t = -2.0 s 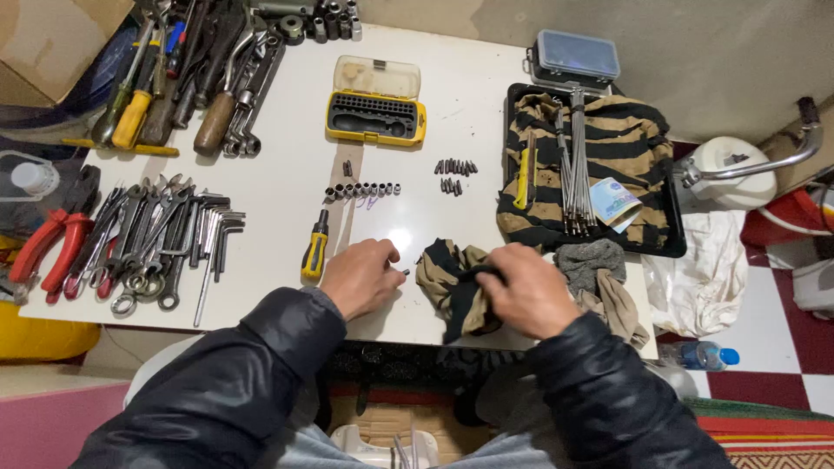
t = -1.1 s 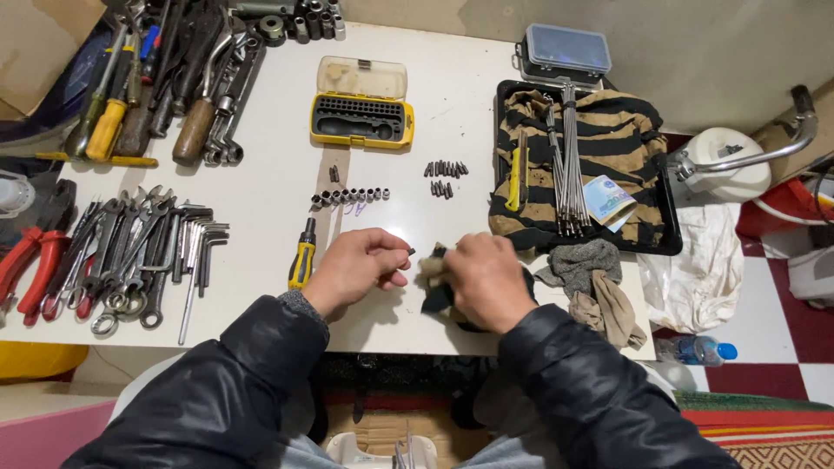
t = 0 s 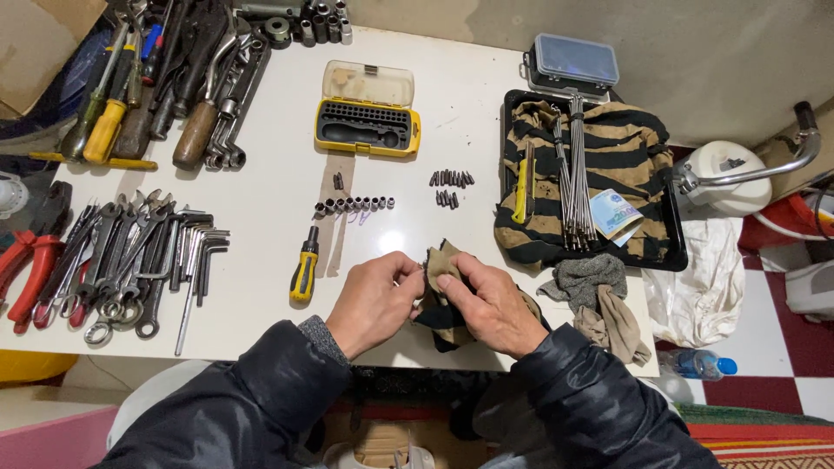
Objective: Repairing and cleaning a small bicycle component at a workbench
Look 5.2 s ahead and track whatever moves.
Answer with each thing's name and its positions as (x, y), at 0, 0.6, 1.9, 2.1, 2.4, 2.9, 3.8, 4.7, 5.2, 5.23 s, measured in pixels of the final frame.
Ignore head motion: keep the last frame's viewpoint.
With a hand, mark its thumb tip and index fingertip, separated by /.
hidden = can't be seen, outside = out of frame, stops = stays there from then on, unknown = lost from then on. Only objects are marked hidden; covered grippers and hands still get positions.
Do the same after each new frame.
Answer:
left hand: (424, 273)/(422, 284) (427, 281)/(430, 290) (429, 281)/(431, 281) (433, 298)/(440, 293) (435, 275)/(439, 272) (433, 278)/(440, 272) (435, 282)/(445, 276) (431, 277)/(446, 270) (438, 277)/(451, 272) (438, 279)/(451, 274)
right hand: (443, 275)/(441, 283) (442, 276)/(445, 287) (446, 273)/(433, 274) (443, 278)/(429, 269) (456, 264)/(442, 260) (445, 268)/(432, 255) (442, 274)/(426, 259) (445, 268)/(434, 250) stops

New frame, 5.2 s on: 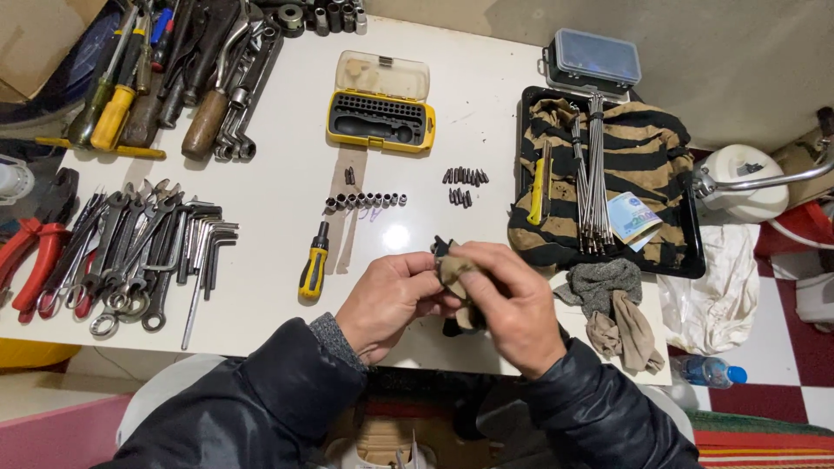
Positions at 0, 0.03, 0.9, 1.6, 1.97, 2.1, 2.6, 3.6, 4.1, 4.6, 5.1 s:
tan and black striped rag: (456, 287) (455, 287) (466, 285) (472, 281) (484, 283) (471, 284) (461, 284) (460, 309) (452, 302) (461, 311) (468, 317)
left hand: (451, 277)/(464, 272) (451, 279)/(464, 274) (458, 281)/(469, 281) (449, 266)/(457, 264) (450, 271)/(460, 270) (453, 269)/(462, 272) (448, 276)/(453, 279) (444, 296)/(445, 304) (442, 281)/(444, 297) (441, 276)/(446, 290) (455, 291)/(442, 303)
right hand: (464, 270)/(453, 249) (464, 269)/(454, 249) (475, 259)/(463, 242) (488, 254)/(469, 238) (497, 243)/(477, 247) (476, 258)/(457, 254) (470, 268)/(467, 272) (472, 278)/(465, 281) (463, 283)/(460, 263) (461, 289)/(451, 282) (464, 289)/(468, 273)

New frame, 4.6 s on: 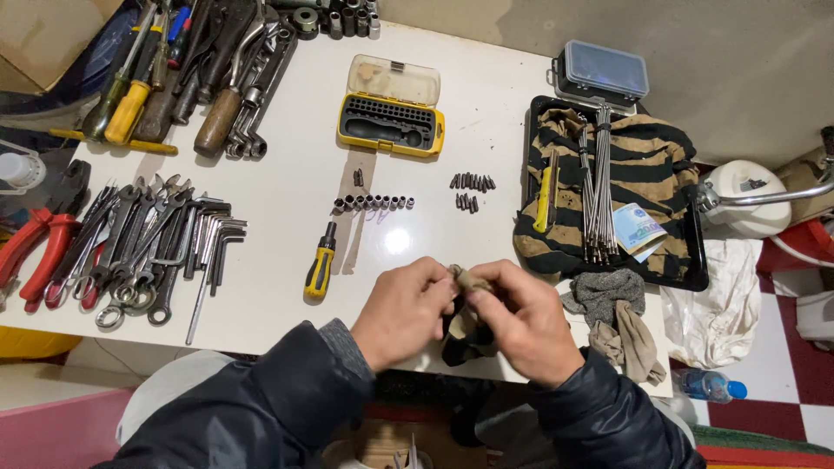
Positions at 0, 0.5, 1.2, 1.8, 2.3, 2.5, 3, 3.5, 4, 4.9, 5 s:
tan and black striped rag: (467, 315) (473, 321) (458, 308) (456, 315) (471, 334) (458, 319) (449, 314) (462, 313) (457, 310) (458, 316) (464, 317)
left hand: (446, 280)/(451, 294) (461, 295)/(448, 306) (443, 291)/(443, 303) (447, 291)/(445, 312) (460, 291)/(451, 298) (444, 298)/(446, 304) (452, 284)/(451, 295) (447, 282)/(451, 296) (447, 283)/(453, 296) (456, 281)/(463, 297) (456, 280)/(457, 302)
right hand: (467, 293)/(457, 286) (469, 293)/(474, 277) (469, 281)/(457, 271) (468, 294)/(459, 279) (475, 286)/(470, 281) (473, 295)/(460, 282) (456, 291)/(445, 277) (462, 285)/(461, 260) (459, 287)/(454, 268) (465, 288)/(462, 272) (469, 283)/(466, 267)

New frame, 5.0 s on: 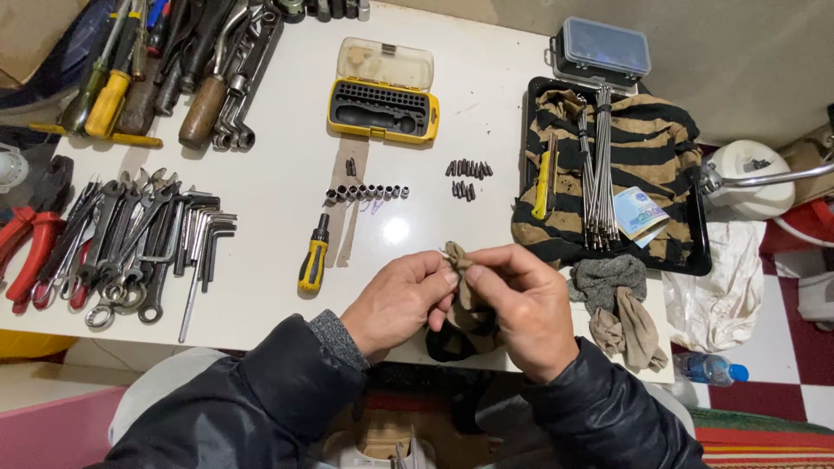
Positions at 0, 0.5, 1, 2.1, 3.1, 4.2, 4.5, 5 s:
tan and black striped rag: (464, 310) (467, 310) (477, 295) (479, 298) (465, 302) (453, 297) (471, 317) (463, 320)
left hand: (455, 273)/(457, 296) (453, 271)/(460, 285) (451, 268)/(460, 272) (449, 268)/(464, 258) (452, 270)/(457, 271) (445, 291)/(450, 302) (453, 288)/(454, 293) (448, 286)/(446, 300)
right hand: (469, 276)/(465, 259) (471, 269)/(466, 260) (490, 259)/(486, 245) (499, 249)/(490, 241) (477, 271)/(469, 264) (475, 292)/(469, 290) (476, 294)/(475, 283) (466, 297)/(471, 294)

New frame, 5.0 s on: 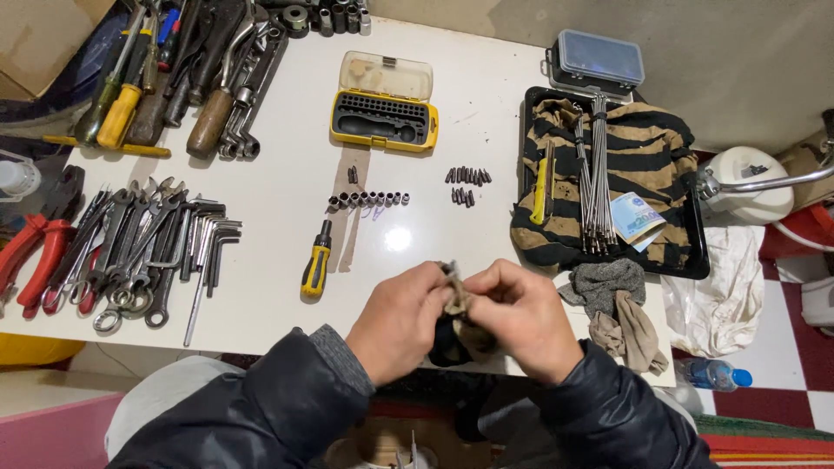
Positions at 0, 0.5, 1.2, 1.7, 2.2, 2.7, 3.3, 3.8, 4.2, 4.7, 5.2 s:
tan and black striped rag: (460, 323) (454, 313) (473, 287) (480, 288) (486, 283) (465, 296) (478, 231) (441, 259) (441, 262) (442, 270) (451, 268)
left hand: (445, 289)/(443, 303) (433, 279)/(441, 293) (436, 273)/(439, 290) (443, 273)/(446, 289) (443, 270)/(447, 289) (426, 297)/(423, 329) (391, 100)/(396, 115) (427, 240)/(429, 263) (426, 262)/(430, 279) (425, 271)/(428, 280) (436, 273)/(440, 289)
right hand: (463, 301)/(468, 297) (466, 286)/(459, 268) (489, 267)/(489, 248) (500, 262)/(503, 245) (506, 254)/(514, 239) (479, 232)/(468, 226) (512, 175)/(514, 162) (454, 247)/(447, 233) (451, 257)/(445, 239) (438, 278)/(440, 278) (460, 278)/(455, 277)

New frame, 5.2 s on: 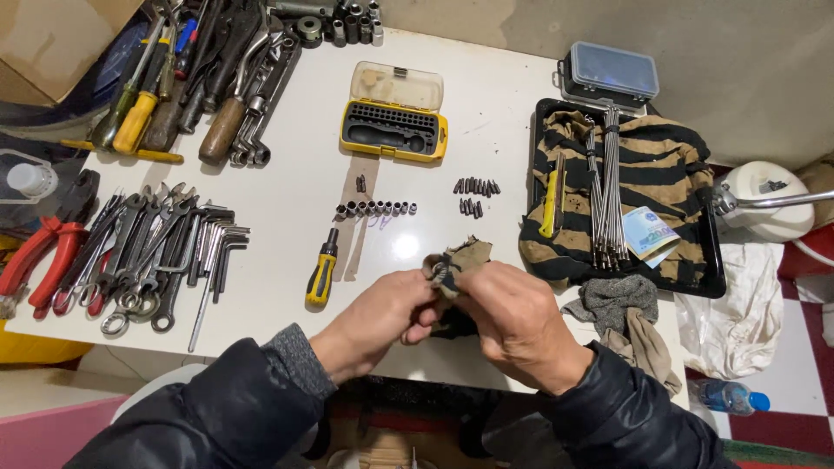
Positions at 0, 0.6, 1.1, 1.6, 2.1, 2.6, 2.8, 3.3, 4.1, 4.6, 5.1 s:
tan and black striped rag: (455, 280) (454, 288) (455, 288) (456, 286) (472, 287) (459, 297) (462, 299) (457, 299) (455, 291) (459, 294) (449, 292)
left hand: (441, 284)/(444, 301) (430, 279)/(440, 295) (438, 289)/(447, 299) (436, 265)/(441, 287) (447, 272)/(449, 296) (451, 283)/(456, 305) (454, 280)/(459, 302) (435, 276)/(436, 297) (435, 289)/(440, 301) (443, 284)/(441, 302) (437, 279)/(442, 294)
right hand: (464, 291)/(459, 289) (458, 288)/(454, 273) (468, 295)/(455, 279) (460, 273)/(456, 264) (485, 261)/(477, 269) (458, 291)/(455, 285) (466, 297)/(468, 288) (459, 283)/(450, 259) (469, 286)/(451, 272) (471, 289)/(464, 293) (453, 284)/(441, 272)

